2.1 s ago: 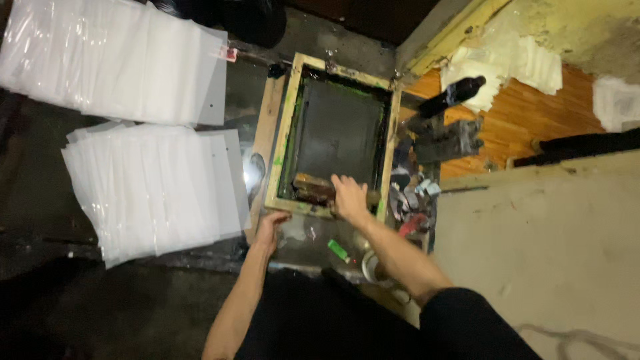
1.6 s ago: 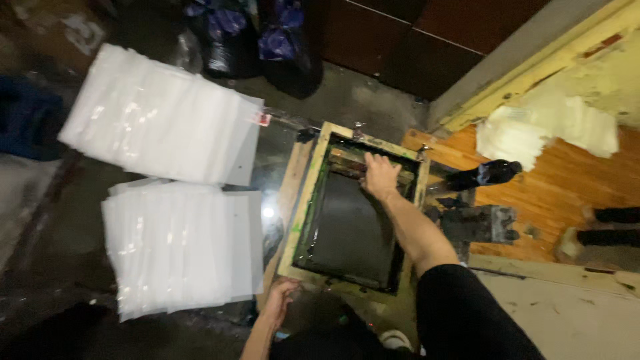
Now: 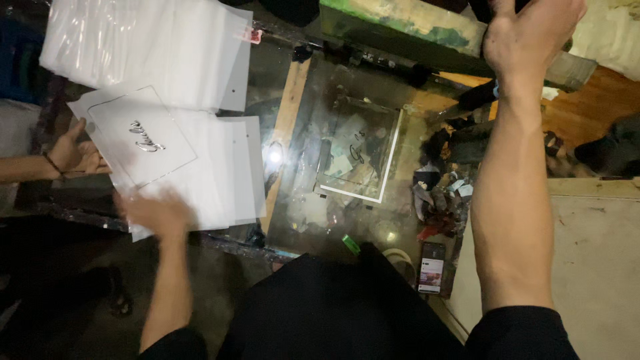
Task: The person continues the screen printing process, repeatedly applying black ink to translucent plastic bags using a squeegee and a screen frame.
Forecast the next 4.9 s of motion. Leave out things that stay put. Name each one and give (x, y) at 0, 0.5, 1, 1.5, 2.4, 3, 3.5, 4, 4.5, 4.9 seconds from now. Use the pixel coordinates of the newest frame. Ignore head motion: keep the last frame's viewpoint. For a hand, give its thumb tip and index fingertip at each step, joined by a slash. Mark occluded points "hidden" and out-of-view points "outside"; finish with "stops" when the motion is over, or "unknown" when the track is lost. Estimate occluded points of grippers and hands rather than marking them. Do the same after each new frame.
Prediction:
wooden squeegee: (490, 6) outside outside (473, 19) (360, 172) (357, 169) (363, 130) (456, 71) outside outside
wooden screen printing frame: (450, 30) (446, 41) (432, 40) (419, 67) (359, 136) (356, 133) (356, 138) (406, 81) (437, 29) (445, 28)
translucent plastic bag: (142, 138) (97, 217) hidden hidden hidden hidden hidden hidden hidden hidden
translucent plastic bag: hidden (322, 155) (355, 143) (358, 145) hidden hidden hidden (355, 148) (302, 143) (136, 151)
left hand: (161, 189)/(125, 200) (340, 188)/(339, 169) (367, 181)/(367, 156) (372, 178)/(368, 154) (319, 206)/(322, 215) (308, 205)/(313, 205) (308, 204)/(312, 207) (345, 139)/(340, 124) (259, 181)/(257, 180) (173, 194)/(129, 208)
right hand: outside (489, 5)/outside (480, 11)/outside (472, 60)/(501, 15) (357, 188)/(360, 163) (356, 184)/(355, 163) (360, 146)/(361, 121) (461, 105)/(475, 62) outside outside

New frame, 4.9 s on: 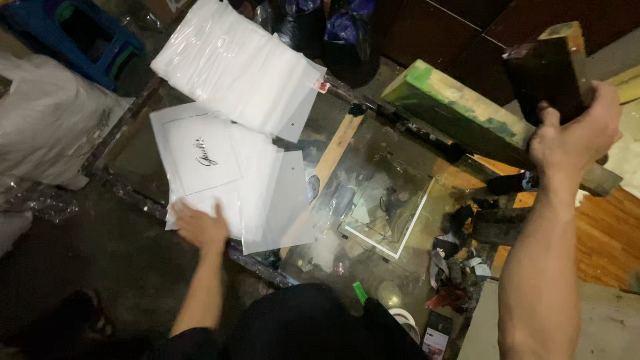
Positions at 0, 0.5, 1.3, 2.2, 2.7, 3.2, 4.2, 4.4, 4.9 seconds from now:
wooden squeegee: (555, 80) (542, 100) (539, 102) (428, 140) (383, 233) (384, 225) (506, 166) (540, 127) (570, 92)
wooden screen printing frame: (490, 125) (484, 137) (480, 131) (389, 198) (392, 190) (394, 187) (448, 159) (461, 142) (472, 121)
translucent plastic bag: hidden (328, 202) (385, 199) hidden hidden hidden (385, 201) (384, 196) (354, 194)
left hand: (216, 200)/(176, 201) (347, 226)/(346, 205) (398, 230)/(399, 206) (325, 243)/(315, 239) (331, 236)/(328, 223) (332, 238)/(312, 231) (367, 183)/(360, 186) (343, 203)/(335, 201) (311, 207)/(308, 214)
right hand: (548, 109)/(589, 87) (531, 121)/(567, 100) (530, 124)/(563, 100) (417, 146)/(429, 131) (388, 240)/(385, 222) (375, 241)/(382, 219) (505, 192)/(525, 170) (530, 156)/(559, 132) (565, 135)/(574, 127)

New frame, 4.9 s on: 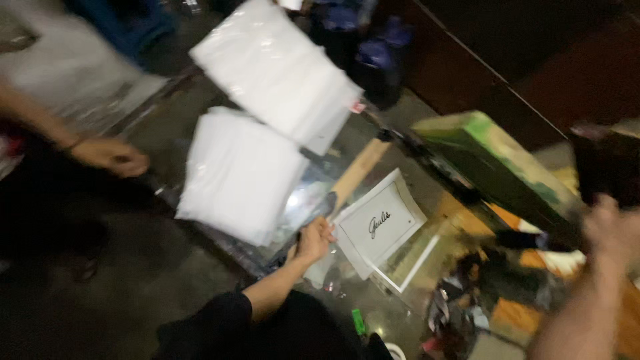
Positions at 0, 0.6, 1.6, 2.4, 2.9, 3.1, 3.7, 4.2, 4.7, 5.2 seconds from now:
wooden squeegee: (610, 170) (607, 168) (600, 176) (524, 250) (439, 216) (451, 186) (395, 268) (391, 269) (446, 196) (425, 279)
wooden screen printing frame: (505, 175) (511, 180) (539, 176) (476, 213) (405, 232) (403, 235) (414, 223) (415, 220) (405, 230) (430, 227)
translucent plastic bag: (380, 223) (226, 136) (297, 159) hidden hidden hidden hidden hidden hidden hidden
translucent plastic bag: hidden hidden (407, 230) (410, 252) hidden hidden hidden hidden hidden hidden
left hand: (330, 225)/(325, 232) (229, 196)/(213, 182) (409, 269)/(417, 247) (389, 241)/(379, 218) (335, 267)/(325, 250) (330, 268)/(320, 252) (342, 264)/(325, 249) (338, 261)/(320, 246) (324, 268)/(317, 248) (362, 253)/(346, 238)
right hand: (597, 211)/(607, 204) (598, 206)/(603, 188) (613, 179)/outside (527, 270)/(549, 257) (437, 221)/(439, 204) (448, 199)/(449, 175) (388, 284)/(394, 256) (383, 281)/(395, 261) (447, 203)/(449, 190) (425, 300)/(435, 273)

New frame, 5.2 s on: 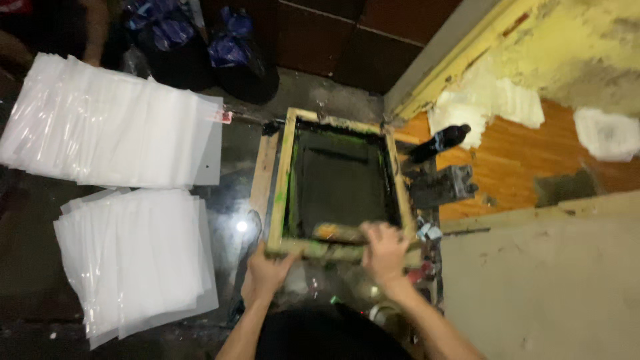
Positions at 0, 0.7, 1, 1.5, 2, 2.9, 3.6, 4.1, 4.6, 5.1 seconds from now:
wooden squeegee: (362, 235) (418, 74) (430, 58) (433, 64) (427, 84) (421, 109) (350, 151) (343, 231) (339, 210) (338, 202)
wooden screen printing frame: (340, 190) (380, 119) (382, 114) (385, 113) (386, 123) (376, 143) (333, 199) (332, 189) (332, 192) (331, 195)
translucent plastic bag: hidden (307, 210) (189, 223) (134, 218) stops
left hand: (297, 251)/(277, 246) (260, 240)/(259, 246) (118, 264)/(124, 272) (220, 279)/(216, 257) (346, 234)/(344, 211) (339, 223)/(332, 208) (295, 276)/(277, 252) (290, 271)/(269, 261) (289, 276)/(265, 269) (295, 271)/(266, 270)
right hand: (372, 252)/(365, 225) (418, 91)/(437, 58) (439, 78)/(457, 66) (441, 81)/(454, 54) (425, 94)/(451, 65) (424, 139)/(436, 107) (345, 163)/(348, 141) (340, 245)/(341, 220) (342, 224)/(338, 205) (337, 216)/(336, 192)

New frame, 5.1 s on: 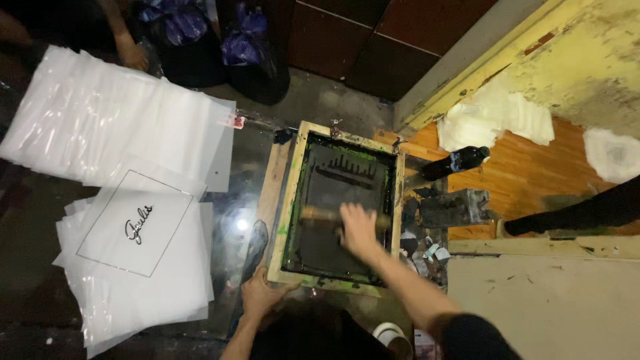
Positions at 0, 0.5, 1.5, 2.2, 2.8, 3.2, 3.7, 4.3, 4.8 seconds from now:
wooden squeegee: (345, 217) (437, 159) (469, 74) (462, 95) (447, 94) (411, 199) (359, 165) (347, 245) (347, 203)
wooden screen printing frame: (338, 210) (391, 171) (405, 127) (420, 134) (411, 134) (373, 188) (336, 211) (337, 204) (335, 205)
translucent plastic bag: hidden hidden hidden (320, 225) (334, 217) (340, 252) hidden hidden hidden
left hand: (297, 285)/(268, 283) (299, 206)/(298, 204) (135, 190)/(124, 193) (352, 247)/(346, 224) (368, 240)/(360, 213) (324, 251)/(310, 228) (291, 284)/(270, 279) (287, 280)/(267, 282) (273, 296)/(260, 264)
right hand: (342, 231)/(343, 207) (444, 180)/(454, 163) (474, 101)/(490, 80) (461, 111)/(492, 81) (455, 117)/(481, 86) (426, 216)/(430, 198) (351, 175)/(356, 156) (346, 262)/(346, 235) (344, 220)/(345, 199)

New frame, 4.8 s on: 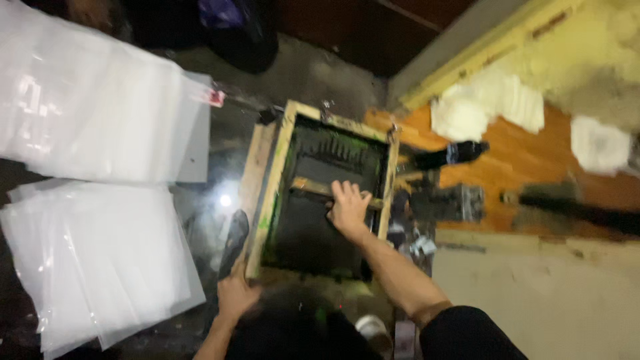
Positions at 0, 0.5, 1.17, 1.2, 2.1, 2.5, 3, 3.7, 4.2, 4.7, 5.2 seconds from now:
wooden squeegee: (338, 194) (339, 224) (473, 135) (478, 129) (479, 78) (479, 91) (467, 103) (414, 190) (351, 144) (333, 230) (338, 240)
wooden screen printing frame: (325, 195) (331, 206) (407, 164) (408, 161) (414, 130) (421, 134) (409, 142) (366, 181) (326, 203) (327, 200) (333, 193)
translucent plastic bag: hidden hidden (328, 213) (326, 212) (24, 254) (35, 252) stops
translucent plastic bag: hidden hidden hidden hidden hidden (255, 245) (321, 207) (325, 243) hidden hidden hidden
left hand: (256, 286)/(245, 254) (279, 270)/(258, 274) (286, 237)/(279, 243) (287, 237)/(281, 243) (128, 278)/(68, 268) (273, 275)/(278, 254) (344, 246)/(340, 217) (321, 252)/(308, 224) (279, 284)/(267, 260) (277, 282)/(268, 257) (277, 281)/(251, 266)
right hand: (334, 212)/(336, 190) (335, 233)/(336, 216) (468, 163)/(492, 136) (472, 160)/(498, 131) (480, 112)/(506, 93) (475, 118)/(508, 90) (466, 136)/(497, 101) (428, 214)/(435, 199) (352, 158)/(346, 134) (346, 242)/(329, 227) (334, 257)/(337, 233)

